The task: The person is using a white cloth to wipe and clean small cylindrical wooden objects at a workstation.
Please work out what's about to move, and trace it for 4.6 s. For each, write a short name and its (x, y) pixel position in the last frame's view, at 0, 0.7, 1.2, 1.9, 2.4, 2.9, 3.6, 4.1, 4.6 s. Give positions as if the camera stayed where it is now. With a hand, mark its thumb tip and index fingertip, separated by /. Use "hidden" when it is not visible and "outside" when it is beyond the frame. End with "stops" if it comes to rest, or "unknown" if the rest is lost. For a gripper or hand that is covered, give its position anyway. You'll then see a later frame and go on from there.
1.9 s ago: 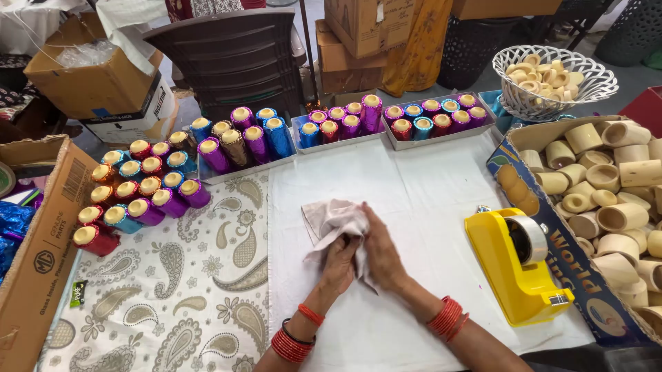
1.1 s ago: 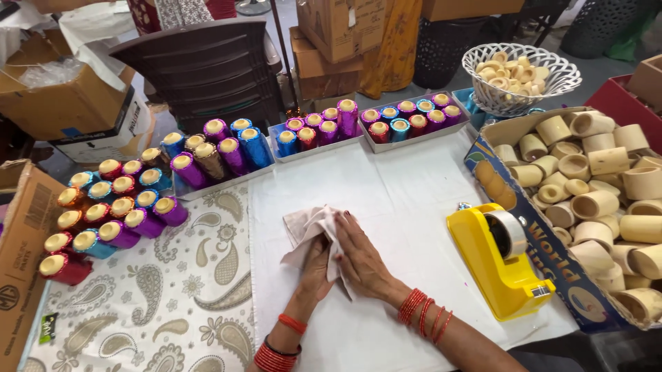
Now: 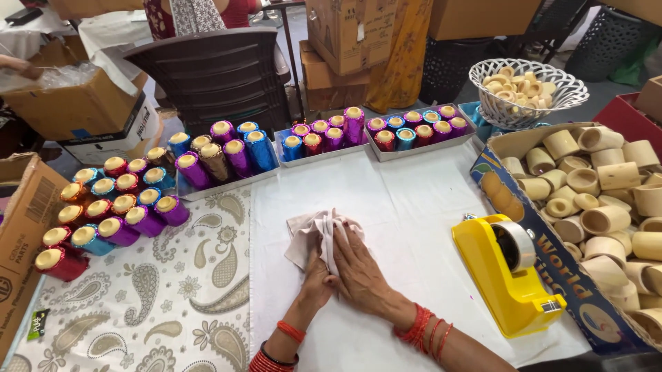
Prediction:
white cloth: (316, 234) (317, 234) (315, 234) (324, 232) (315, 233) (312, 236) (328, 237) (312, 239) (316, 248)
small hollow wooden cylinder: hidden hidden (330, 242) (347, 242) hidden hidden hidden hidden hidden
left hand: (330, 245)/(331, 225) (325, 244)/(335, 228) (333, 246)/(331, 225) (347, 253)/(353, 232) (331, 244)/(338, 228) (321, 243)/(326, 228) (341, 251)/(349, 238) (318, 242)/(330, 228) (316, 237)/(323, 221)
right hand: (323, 276)/(331, 232) (351, 239)/(350, 215) (343, 249)/(347, 221) (366, 230)/(353, 234) (345, 248)/(346, 217) (338, 250)/(338, 217) (357, 240)/(357, 212) (331, 266)/(332, 226) (322, 277)/(330, 231)

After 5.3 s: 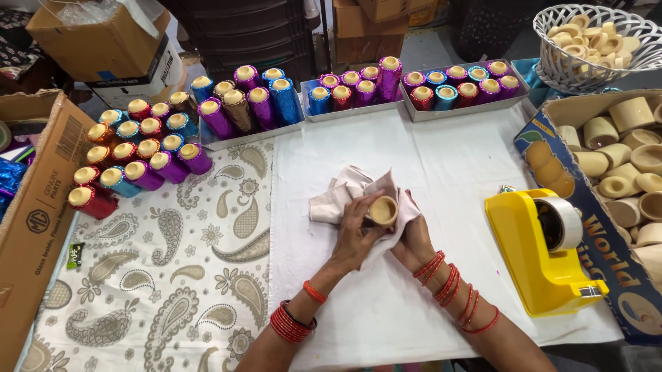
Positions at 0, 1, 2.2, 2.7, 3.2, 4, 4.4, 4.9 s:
white cloth: (357, 202) (369, 206) (407, 204) (367, 224) (364, 224) (362, 213) (372, 204) (377, 215)
small hollow wooden cylinder: (382, 211) (399, 224) (353, 205) (348, 211) (352, 206) (359, 197) (364, 195) (370, 193)
left hand: (391, 229)/(382, 192) (405, 240)/(394, 204) (370, 211)/(338, 193) (352, 208)/(353, 199) (344, 193)/(359, 198) (342, 187)/(363, 205) (354, 193)/(361, 195) (368, 202)/(368, 190)
right hand: (408, 194)/(378, 194) (430, 186)/(393, 186) (432, 192)/(426, 187) (373, 223)/(378, 201) (366, 227)/(368, 210) (377, 225)/(374, 212) (374, 208)/(380, 190) (386, 208)/(383, 192)

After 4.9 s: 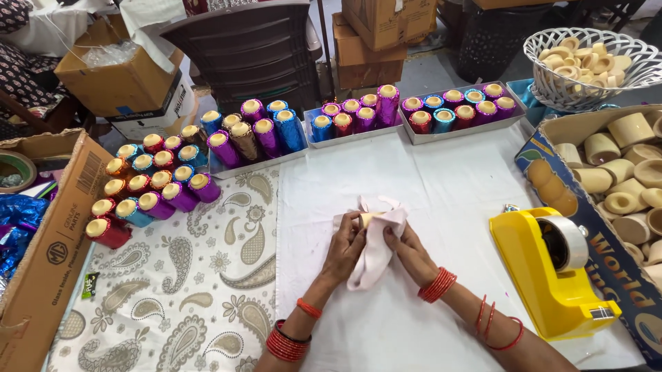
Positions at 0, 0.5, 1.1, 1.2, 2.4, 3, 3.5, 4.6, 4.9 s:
white cloth: (375, 241) (381, 228) (374, 239) (370, 243) (372, 241) (380, 239) (373, 248) (372, 249) (364, 242)
small hollow wooden cylinder: (367, 219) (371, 219) (364, 219) hidden hidden (366, 218) (358, 223) (368, 226) (357, 229)
left hand: (365, 228)/(365, 216) (372, 227)/(366, 209) (359, 226)/(367, 220) (352, 223)/(370, 231) (350, 221)/(361, 233) (368, 230)/(363, 209) (361, 230)/(362, 216) (352, 220)/(361, 233) (347, 217)/(359, 240)
right hand: (384, 234)/(381, 217) (383, 239)/(382, 214) (380, 242)/(382, 217) (378, 245)/(382, 220) (379, 245)/(384, 233) (381, 239)/(380, 222) (383, 245)/(378, 223) (385, 250)/(376, 231) (384, 248)/(373, 243)

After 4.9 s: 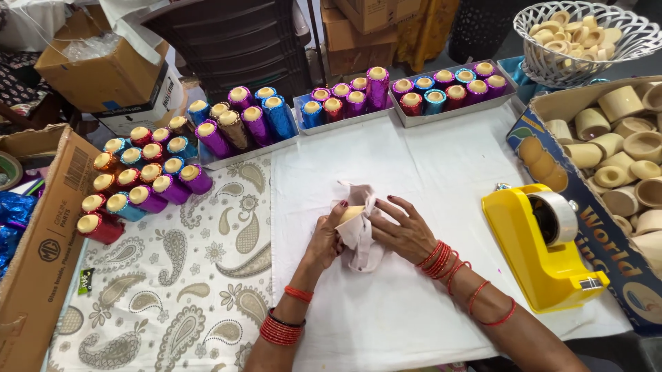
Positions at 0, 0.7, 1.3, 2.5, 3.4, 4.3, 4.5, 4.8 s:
white cloth: (359, 227) (411, 217) (371, 208) (385, 232) (388, 239) (384, 235) (395, 242) (378, 237)
small hollow wooden cylinder: (352, 215) (355, 202) hidden hidden hidden hidden hidden hidden
left hand: (341, 203)/(355, 225) (352, 215)/(348, 190) (353, 225)/(362, 210) (382, 238)/(381, 213) (375, 244)/(371, 212) (371, 238)/(369, 218) (379, 237)/(384, 226) (373, 232)/(373, 217)
right hand: (379, 233)/(368, 227) (421, 190)/(407, 190) (374, 232)/(368, 210) (388, 230)/(386, 216) (394, 205)/(385, 214) (389, 212)/(391, 204) (391, 205)/(374, 213) (389, 213)/(390, 203)

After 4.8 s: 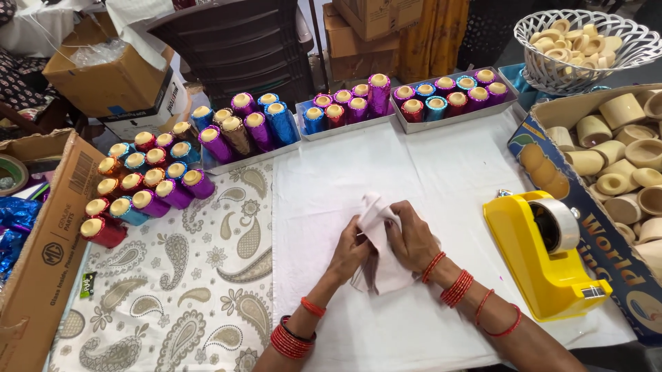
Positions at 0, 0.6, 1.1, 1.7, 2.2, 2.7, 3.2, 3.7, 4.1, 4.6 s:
white cloth: (381, 242) (378, 237) (398, 245) (372, 228) (388, 229) (395, 233) (388, 235) (378, 233) (390, 234) (374, 232)
left hand: (376, 237)/(376, 222) (368, 240)/(371, 221) (379, 234)/(363, 212) (370, 231)/(371, 209) (370, 228)/(373, 207) (383, 235)/(385, 212) (382, 243)/(379, 209) (377, 239)/(377, 211) (378, 238)/(378, 213) (349, 222)/(370, 213)
right hand: (392, 218)/(393, 209) (387, 222)/(391, 210) (395, 210)/(379, 213) (363, 243)/(368, 207) (377, 229)/(386, 197) (407, 200)/(374, 219) (374, 235)/(383, 203) (363, 252)/(371, 205) (397, 213)/(382, 200) (363, 240)/(365, 204)

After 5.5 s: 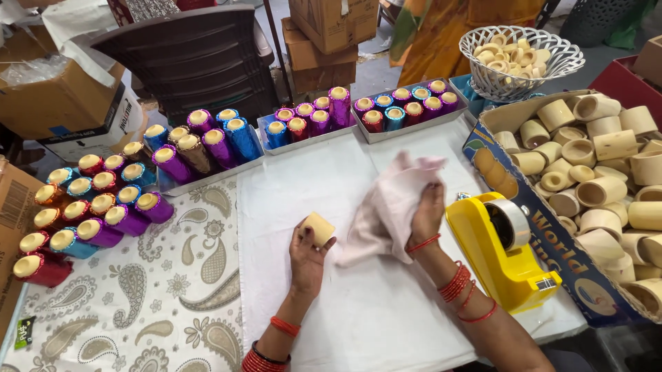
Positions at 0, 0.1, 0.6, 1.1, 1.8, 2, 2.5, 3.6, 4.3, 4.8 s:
white cloth: (391, 207) (398, 198) (348, 237) (347, 230) (349, 227) (360, 230) (366, 235) (348, 225) (345, 225) (350, 225)
small hollow wooden cylinder: (318, 228) (332, 232) hidden hidden hidden hidden (348, 238) hidden hidden (334, 233)
left hand: (307, 228)/(313, 217) (329, 235)/(329, 217) (321, 235)/(337, 223) (322, 237)/(333, 222) (333, 231)/(343, 219) (351, 240)/(357, 221) (353, 239)/(354, 221) (316, 226)/(330, 213) (331, 230)/(332, 211) (329, 228)/(336, 216)
right hand: (432, 181)/(422, 169) (430, 186)/(424, 171) (344, 234)/(333, 207) (331, 254)/(339, 209) (348, 240)/(342, 209) (364, 227)/(356, 209) (364, 219)/(362, 197) (330, 244)/(322, 209) (319, 244)/(313, 216) (346, 216)/(339, 201)

